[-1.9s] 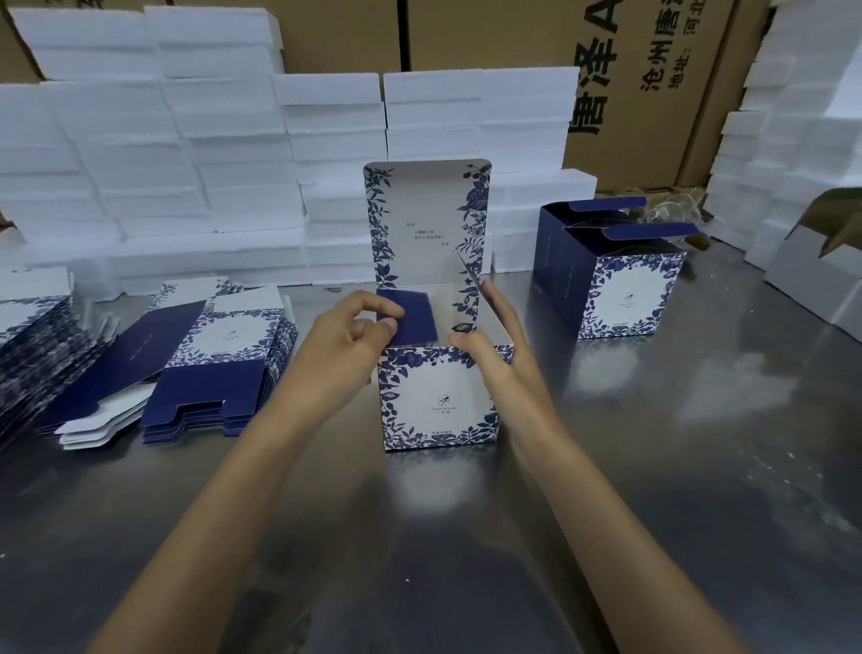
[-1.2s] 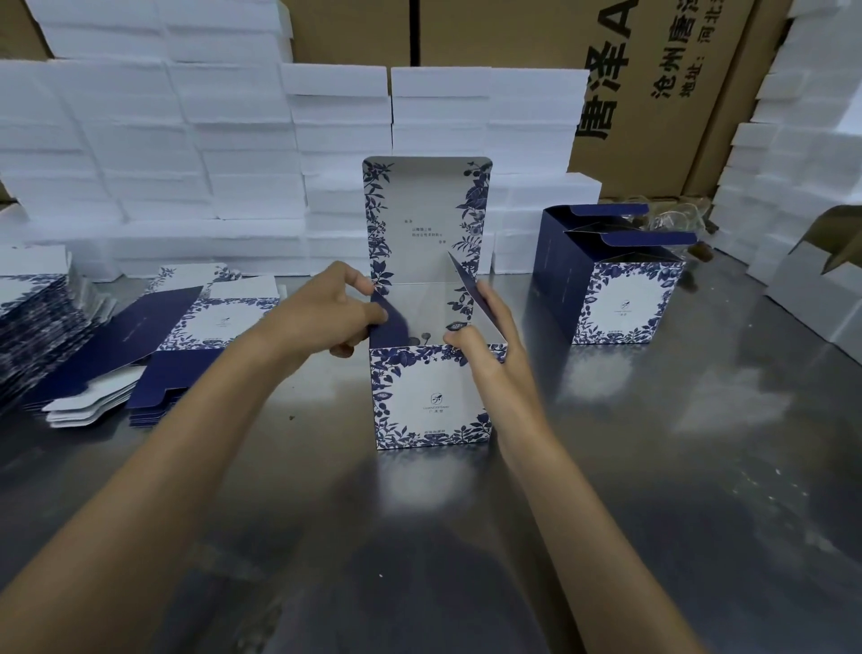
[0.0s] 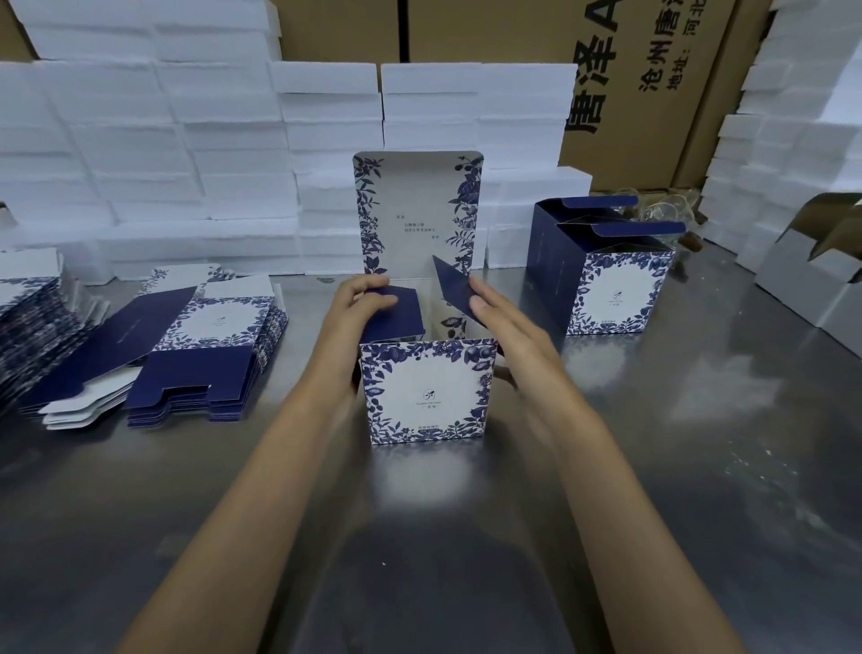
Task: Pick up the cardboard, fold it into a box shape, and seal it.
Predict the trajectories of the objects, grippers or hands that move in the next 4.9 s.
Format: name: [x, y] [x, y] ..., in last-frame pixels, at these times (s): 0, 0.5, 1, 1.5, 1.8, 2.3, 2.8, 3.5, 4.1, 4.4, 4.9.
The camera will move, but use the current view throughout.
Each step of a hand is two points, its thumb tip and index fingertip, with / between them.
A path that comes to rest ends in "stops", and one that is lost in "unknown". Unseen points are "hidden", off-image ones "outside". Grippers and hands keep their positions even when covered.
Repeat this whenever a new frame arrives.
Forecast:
blue floral cardboard box: [426, 351] [418, 354] [422, 352] [427, 360] [428, 365] [432, 383] [442, 393] [447, 397] [437, 399] stops
left hand: [396, 300]/[392, 282] [385, 311]/[396, 281] [388, 314]/[404, 284] [391, 317]/[405, 297] [390, 311]/[365, 263] [385, 310]/[387, 298] [426, 287]/[425, 305] [402, 286]/[393, 310] [440, 327]/[443, 308] [438, 366]/[440, 348] [417, 374]/[426, 346]
right hand: [468, 297]/[467, 276] [474, 327]/[517, 350] [468, 303]/[514, 316] [478, 294]/[504, 309] [479, 294]/[472, 283] [471, 300]/[469, 300] [435, 297]/[439, 313] [485, 290]/[478, 307] [440, 378]/[439, 346] [440, 372]/[443, 353] [465, 375]/[456, 348]

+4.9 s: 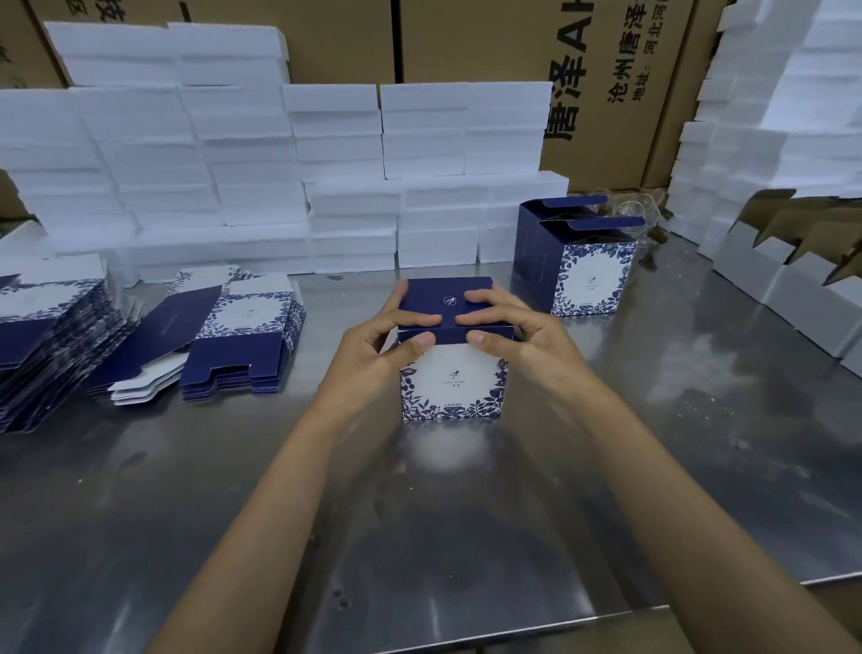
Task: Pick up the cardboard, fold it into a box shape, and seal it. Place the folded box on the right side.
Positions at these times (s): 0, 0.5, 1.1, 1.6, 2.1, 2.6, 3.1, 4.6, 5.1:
blue floral cardboard box: [453, 348] [460, 337] [584, 306] [621, 297] [604, 295] stops
blue floral cardboard box: [210, 320] [210, 320] [210, 320] [210, 320] [210, 320] [210, 320] [207, 320] [409, 314] [403, 307]
left hand: [431, 341]/[437, 318] [437, 326]/[447, 302] [571, 308]/[575, 282] [600, 291]/[619, 267] [547, 320]/[547, 261] [352, 356]/[360, 313] [285, 351]/[239, 331] [353, 307]/[335, 289] [364, 305]/[372, 290]
right hand: [468, 341]/[461, 320] [500, 343]/[482, 304] [561, 322]/[612, 291] [588, 303]/[652, 270] [573, 312]/[650, 251] [389, 377]/[407, 327] [381, 372]/[395, 360] [471, 327]/[462, 308] [457, 302]/[418, 307]

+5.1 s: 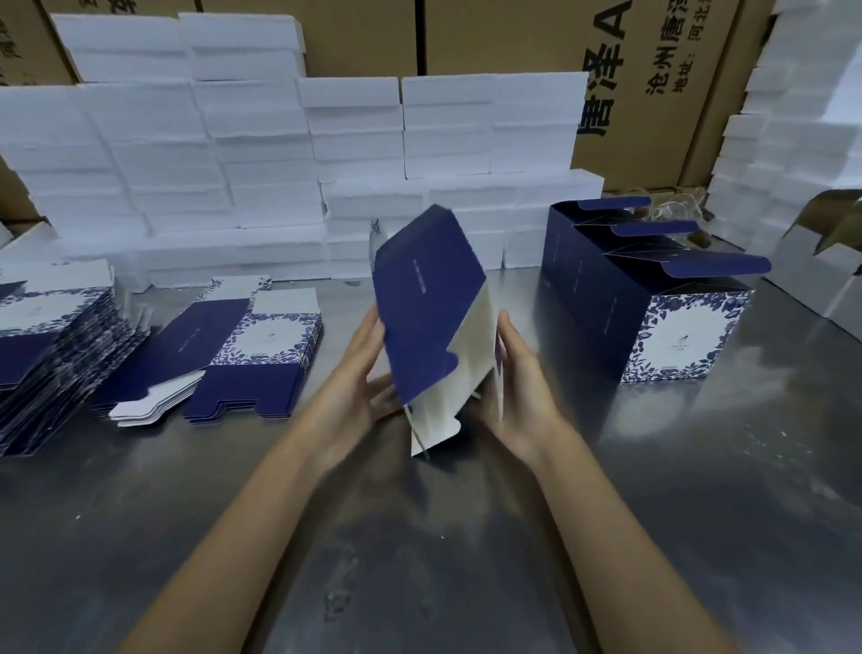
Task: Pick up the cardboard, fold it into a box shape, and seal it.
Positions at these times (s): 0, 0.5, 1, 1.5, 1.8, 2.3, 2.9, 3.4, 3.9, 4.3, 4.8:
blue floral cardboard box: [431, 324] [439, 355] [436, 362] [439, 388] [429, 353] [443, 349] [424, 347] [440, 340] stops
left hand: [389, 324]/[397, 304] [407, 371]/[322, 303] [364, 345]/[367, 338] [345, 326]/[345, 337] [341, 323]/[356, 331] [435, 396]/[403, 311] [405, 362]/[396, 307] [433, 348]/[418, 308] stops
right hand: [492, 320]/[448, 324] [543, 303]/[491, 332] [507, 346]/[486, 354] [509, 336]/[486, 338] [501, 343]/[484, 347] [530, 307]/[485, 312] [454, 359]/[464, 313] [464, 388]/[493, 384] [476, 392]/[500, 398] [475, 387]/[503, 402] [475, 369]/[514, 385]

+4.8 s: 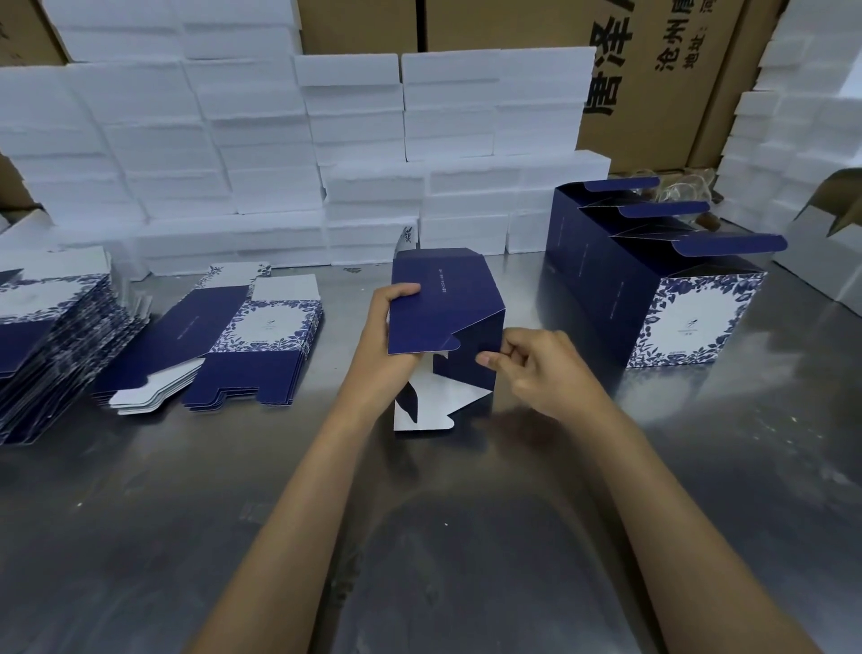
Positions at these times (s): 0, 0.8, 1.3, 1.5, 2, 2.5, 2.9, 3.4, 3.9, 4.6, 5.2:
blue floral cardboard box: [446, 326] [453, 326] [451, 329] [449, 328] [452, 326] [454, 325] [445, 312] [469, 306] [460, 316] [459, 328] [464, 330]
left hand: [434, 338]/[417, 290] [461, 373]/[431, 287] [442, 328]/[441, 304] [439, 321]/[441, 308] [436, 322]/[443, 301] [434, 320]/[437, 296] [390, 313]/[402, 286] [474, 393]/[489, 392] [390, 308]/[407, 301] [450, 331]/[448, 306] [454, 330]/[452, 309]
right hand: [478, 355]/[517, 371] [459, 330]/[464, 296] [458, 329]/[457, 301] [456, 323]/[454, 305] [465, 320]/[459, 301] [485, 315]/[473, 302] [531, 302]/[533, 291] [482, 314]/[483, 281] [470, 336]/[463, 301] [462, 339]/[461, 305] [478, 334]/[477, 311]

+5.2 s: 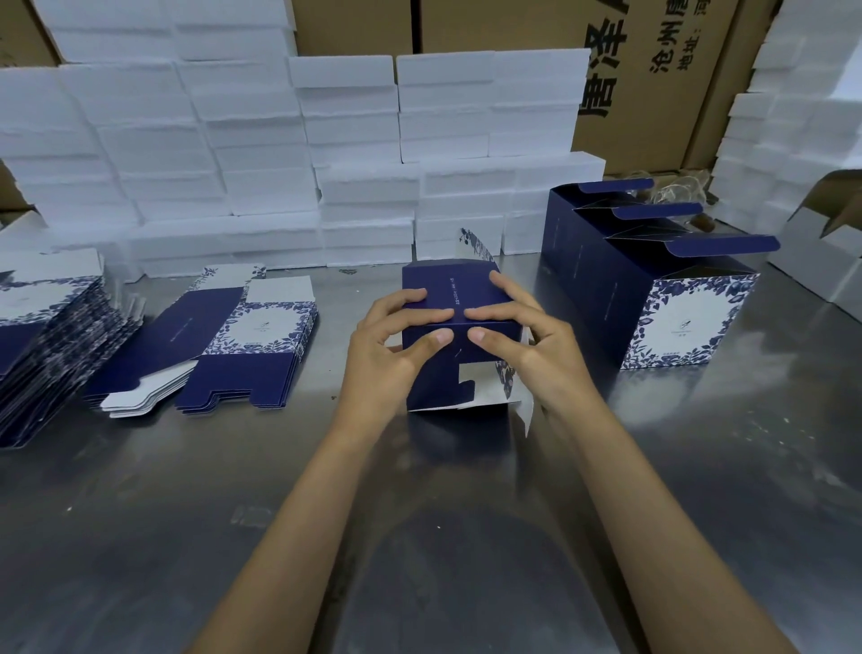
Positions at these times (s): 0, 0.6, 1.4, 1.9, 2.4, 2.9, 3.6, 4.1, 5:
blue floral cardboard box: [457, 332] [459, 330] [452, 322] [458, 323] [468, 323] [468, 321] [469, 319] [481, 331] [477, 330]
left hand: [446, 332]/[445, 311] [437, 327]/[446, 310] [459, 372]/[460, 330] [446, 388]/[405, 287] [461, 391]/[415, 288] [480, 370]/[416, 282] [372, 294]/[389, 293] [435, 299]/[421, 328] [422, 284]/[411, 312]
right hand: [470, 335]/[469, 313] [487, 330]/[475, 311] [505, 374]/[486, 314] [467, 351]/[498, 303] [480, 338]/[503, 306] [476, 338]/[496, 308] [531, 319]/[527, 297] [487, 308]/[518, 266] [495, 315]/[515, 263]

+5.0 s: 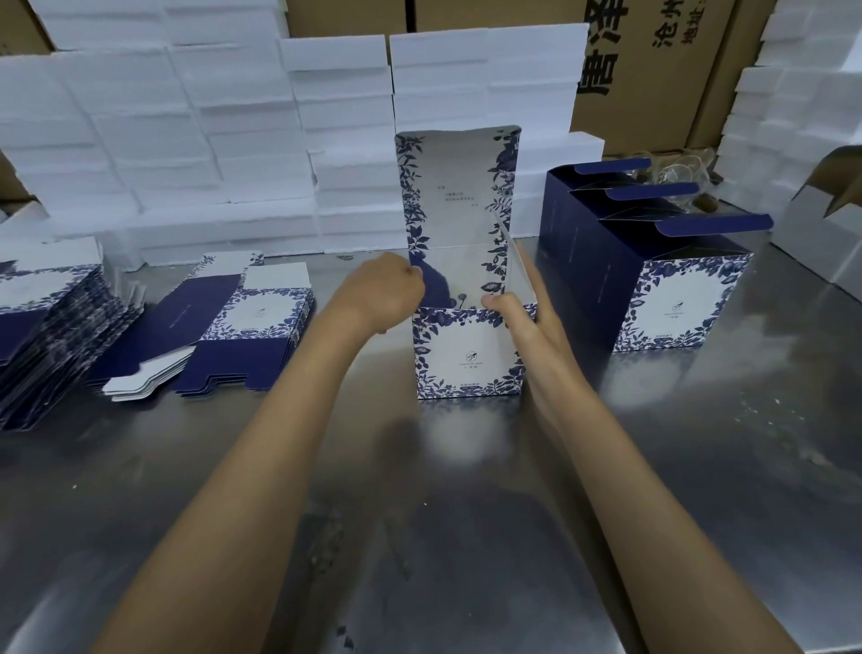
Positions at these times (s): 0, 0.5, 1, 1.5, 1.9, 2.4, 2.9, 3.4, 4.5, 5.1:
blue floral cardboard box: [466, 313] [466, 319] [461, 322] [449, 331] [441, 332] [438, 333] [439, 336] [438, 348] [455, 359] [455, 363]
left hand: [411, 268]/[400, 296] [403, 270]/[396, 291] [411, 258]/[404, 286] [399, 286]/[377, 295] [392, 287]/[371, 286] [393, 289]/[373, 285] [396, 295]/[374, 283] [388, 297]/[387, 263] [423, 270]/[426, 283] [398, 268]/[391, 286]
right hand: [481, 298]/[504, 246] [478, 301]/[499, 247] [472, 294]/[489, 251] [484, 289]/[473, 257] [460, 294]/[506, 316] [472, 283]/[519, 297] [472, 278]/[513, 292] [481, 275]/[465, 268] [442, 272]/[441, 283] [463, 264]/[474, 282]

